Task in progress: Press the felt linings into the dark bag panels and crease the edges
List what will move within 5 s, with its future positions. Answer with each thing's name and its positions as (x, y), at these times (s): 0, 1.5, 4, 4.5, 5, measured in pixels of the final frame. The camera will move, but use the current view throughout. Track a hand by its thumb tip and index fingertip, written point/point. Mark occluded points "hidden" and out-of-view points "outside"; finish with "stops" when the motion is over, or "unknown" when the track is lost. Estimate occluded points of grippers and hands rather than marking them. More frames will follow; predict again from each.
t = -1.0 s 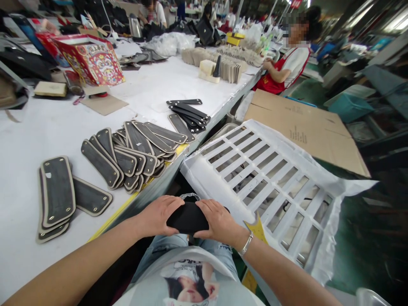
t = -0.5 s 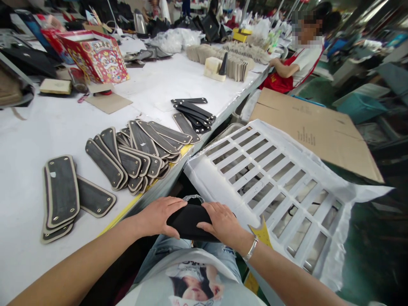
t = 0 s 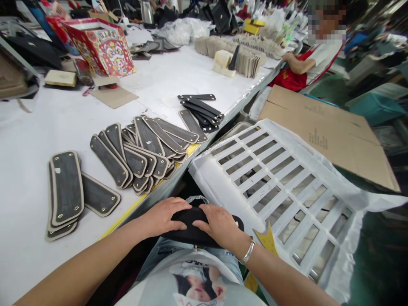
black bag with metal studs: (194, 226) (200, 229) (201, 242) (201, 233) (205, 236)
left hand: (185, 227)/(192, 209) (169, 220)/(173, 205) (165, 216)/(170, 205) (166, 215)/(169, 204) (215, 256)/(225, 220)
right hand: (194, 223)/(199, 212) (239, 234)/(232, 220) (247, 250)/(238, 235) (240, 232)/(235, 223) (240, 233)/(224, 239)

